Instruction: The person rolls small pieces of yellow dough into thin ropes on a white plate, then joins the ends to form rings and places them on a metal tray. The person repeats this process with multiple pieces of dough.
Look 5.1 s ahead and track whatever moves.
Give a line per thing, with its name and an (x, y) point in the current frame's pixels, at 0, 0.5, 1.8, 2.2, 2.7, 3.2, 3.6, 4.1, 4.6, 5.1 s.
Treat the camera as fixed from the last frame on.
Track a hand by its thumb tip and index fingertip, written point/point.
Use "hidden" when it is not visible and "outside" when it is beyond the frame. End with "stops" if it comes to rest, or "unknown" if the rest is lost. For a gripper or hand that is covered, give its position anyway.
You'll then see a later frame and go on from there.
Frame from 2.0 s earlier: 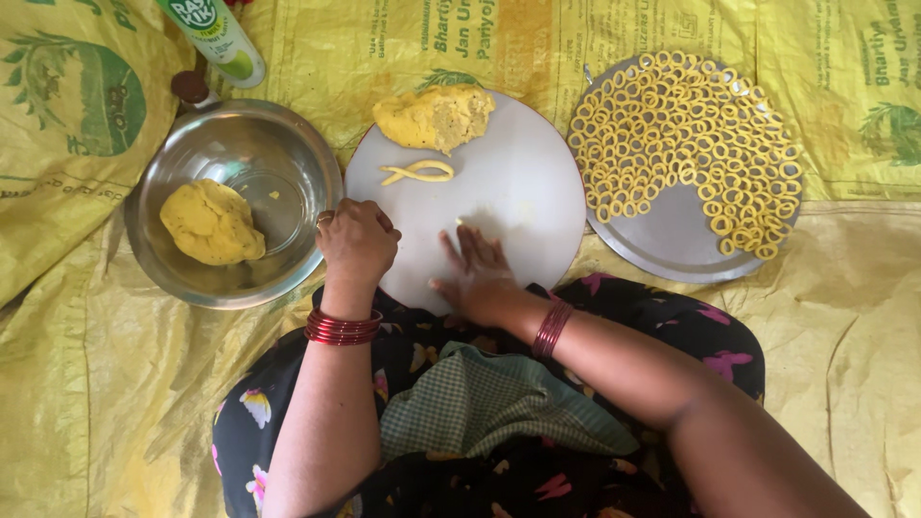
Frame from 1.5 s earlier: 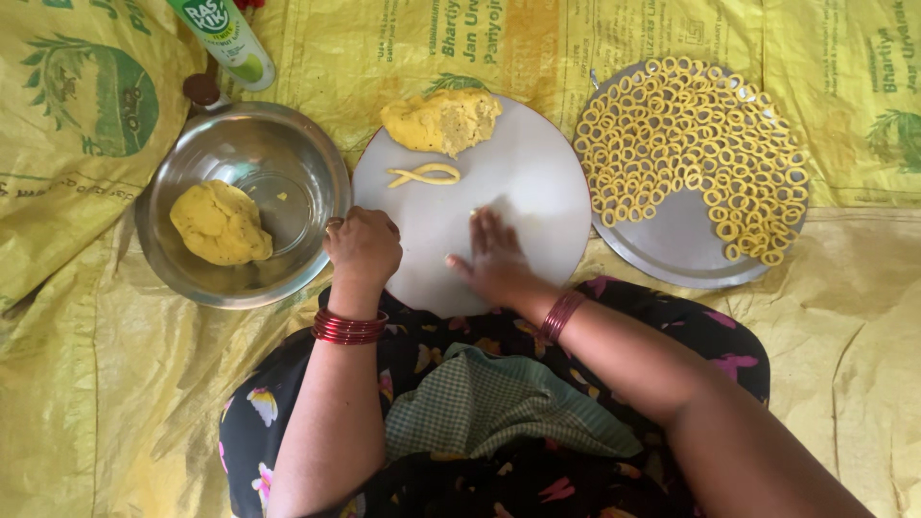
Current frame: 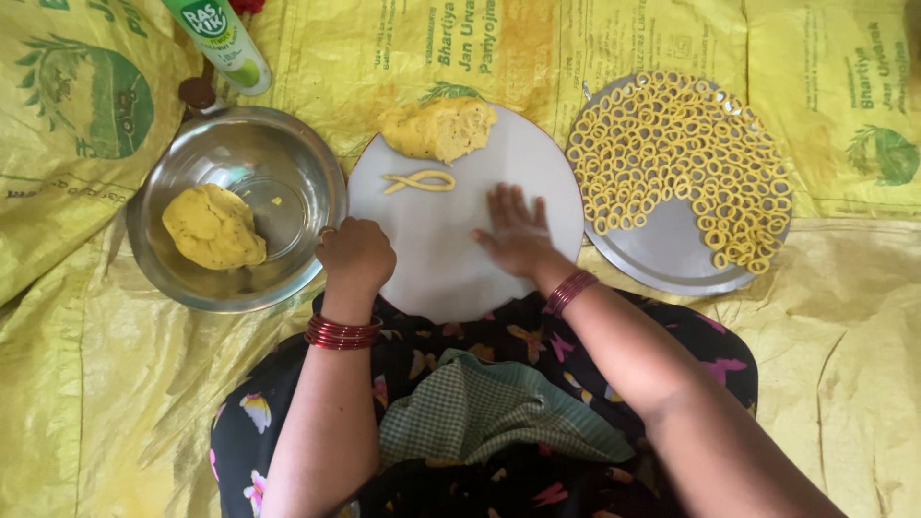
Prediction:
short yellow dough rope / ring: (514, 208) (520, 213) (480, 229) (455, 239) (490, 229) (474, 221) (490, 244) (476, 238) (477, 234) (478, 251)
left hand: (376, 242)/(368, 242) (381, 235)/(373, 241) (398, 258)/(369, 237) (395, 248)/(368, 238) (397, 243)/(372, 238) (419, 241)/(407, 235) (473, 243)/(483, 212) (458, 233)/(458, 219) (452, 237)/(460, 230) (468, 251)/(473, 243)
right hand: (476, 231)/(492, 192) (535, 195)/(560, 178) (485, 233)/(506, 197) (438, 285)/(456, 237) (508, 212)/(512, 205) (472, 226)/(473, 218) (496, 229)/(483, 232) (501, 246)/(486, 238) (494, 249)/(490, 239) (479, 260)/(478, 251)

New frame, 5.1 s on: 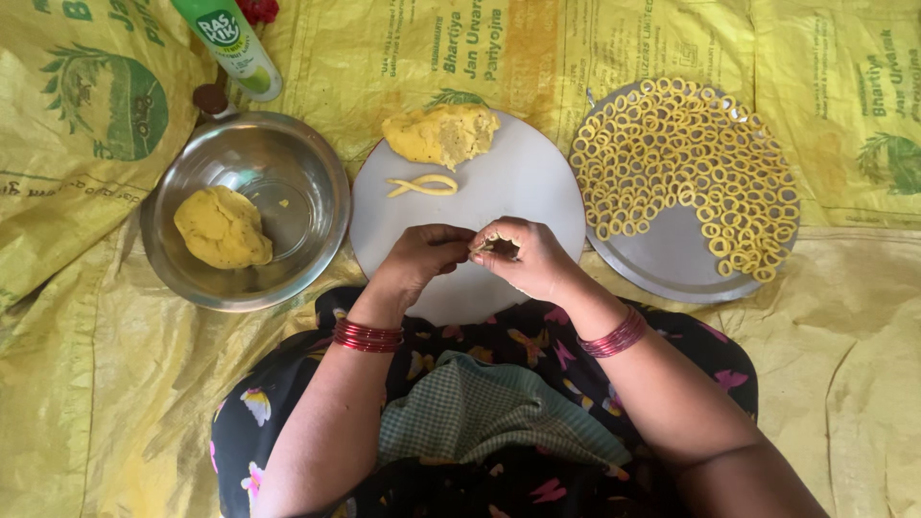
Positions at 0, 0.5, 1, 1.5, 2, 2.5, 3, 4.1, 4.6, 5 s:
short yellow dough rope / ring: (478, 249) (477, 247) (467, 250) (473, 236) (482, 236) (474, 235) (477, 242) (477, 237) (473, 243) (479, 229)
left hand: (468, 248)/(473, 241) (470, 252)/(475, 243) (459, 242)/(467, 235) (457, 230)/(462, 227) (468, 239)/(475, 235) (459, 223)/(471, 239) (468, 235)/(479, 246) (464, 233)/(472, 239) (459, 220)/(470, 236) (456, 225)/(477, 227)
right hand: (477, 257)/(477, 248) (481, 248)/(479, 240) (498, 229)/(487, 223) (490, 234)/(482, 231) (494, 230)/(487, 222) (498, 227)/(485, 225) (493, 230)/(476, 238) (491, 242)/(484, 239) (493, 231)/(478, 241) (506, 230)/(488, 233)

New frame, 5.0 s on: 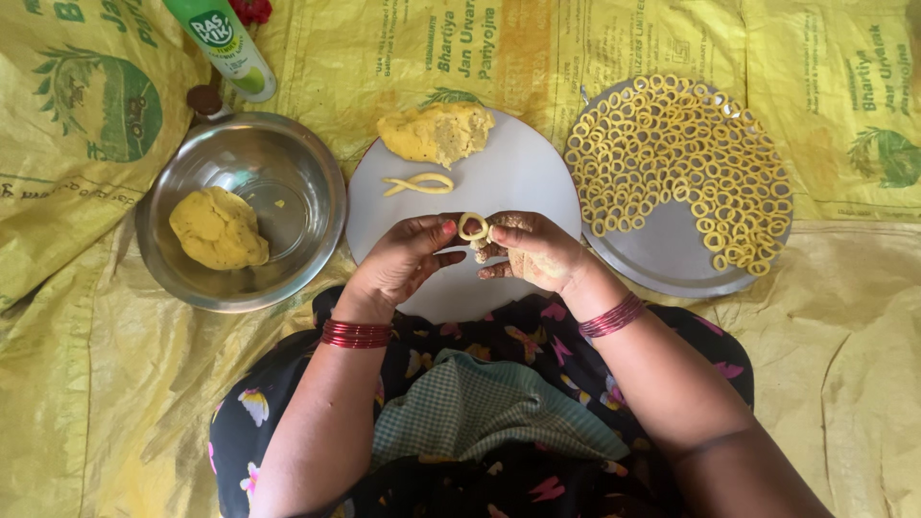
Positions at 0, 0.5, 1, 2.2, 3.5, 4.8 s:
short yellow dough rope / ring: (472, 227) (473, 235) (467, 236) (668, 208) (649, 218) (649, 218)
long yellow dough rope: (420, 183) (420, 183) (420, 183) (420, 183) (401, 188) (497, 197)
tiny yellow dough scrap: (481, 255) (480, 258) (477, 256) hidden (516, 219) (516, 219)
left hand: (449, 224)/(471, 225) (440, 213)/(473, 224) (451, 209)/(466, 229) (427, 203)/(435, 212) (353, 175)/(359, 171) (392, 227)/(381, 213)
right hand: (499, 228)/(482, 231) (507, 219)/(483, 231) (483, 236)/(475, 240) (662, 204)/(670, 213) (435, 202)/(432, 191) (505, 184)/(502, 185)

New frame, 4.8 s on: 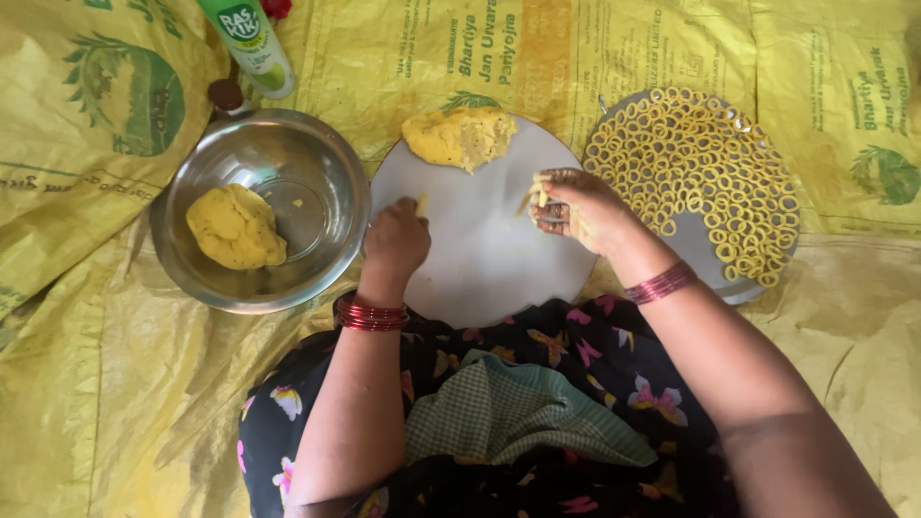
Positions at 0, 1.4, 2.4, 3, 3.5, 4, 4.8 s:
long yellow dough rope: (537, 194) (529, 238) (531, 218) (534, 230) (534, 224) (531, 230) (515, 244)
curved yellow dough rope: (422, 206) (436, 186) stops
left hand: (425, 221)/(412, 207) (433, 224)/(415, 212) (437, 229)/(417, 216) stops
right hand: (545, 182)/(540, 183) (475, 300)/(500, 250) (494, 251)/(529, 214) (483, 260)/(520, 228) (490, 251)/(524, 215) (479, 250)/(504, 208) (467, 299)/(489, 255)

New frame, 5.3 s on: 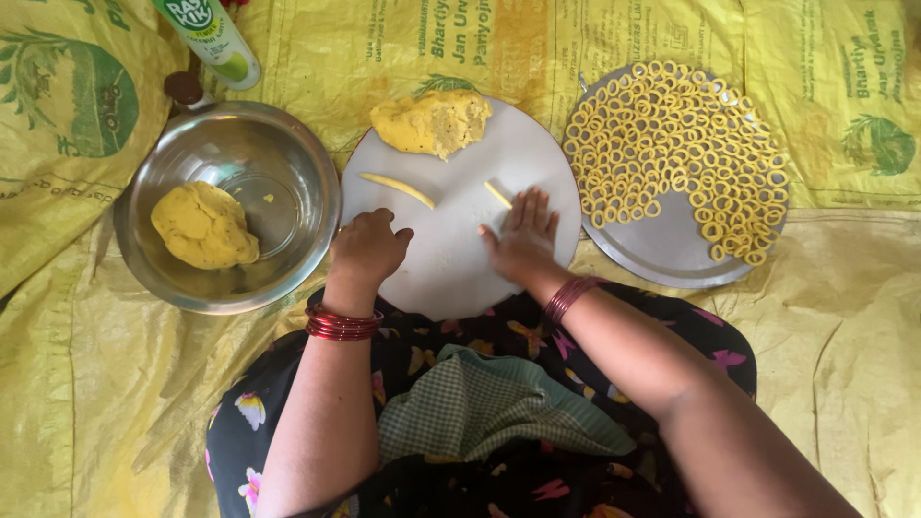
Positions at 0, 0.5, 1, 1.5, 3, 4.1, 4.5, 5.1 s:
long yellow dough rope: (507, 203) (503, 200) (518, 202) (517, 212) (504, 225) (505, 228) (523, 198) (502, 230)
right hand: (482, 226)/(523, 190) (483, 218)/(520, 184) (563, 160)/(596, 153) (492, 244)/(534, 213) (463, 274)/(495, 232) (471, 283)/(502, 247) (512, 212)/(555, 185) (474, 280)/(511, 242)

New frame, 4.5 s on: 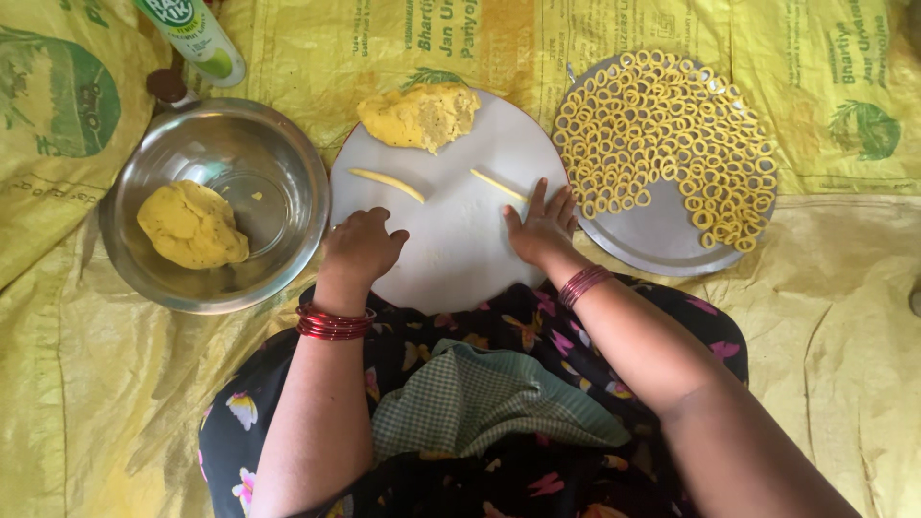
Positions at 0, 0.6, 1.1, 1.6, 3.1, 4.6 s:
long yellow dough rope: (514, 193) (493, 225) (508, 200) (494, 223) (504, 214) (501, 210)
right hand: (503, 207)/(545, 178) (466, 276)/(503, 237) (490, 229)/(530, 197) (469, 278)/(505, 237) (470, 253)/(503, 212) (463, 225)/(495, 185)

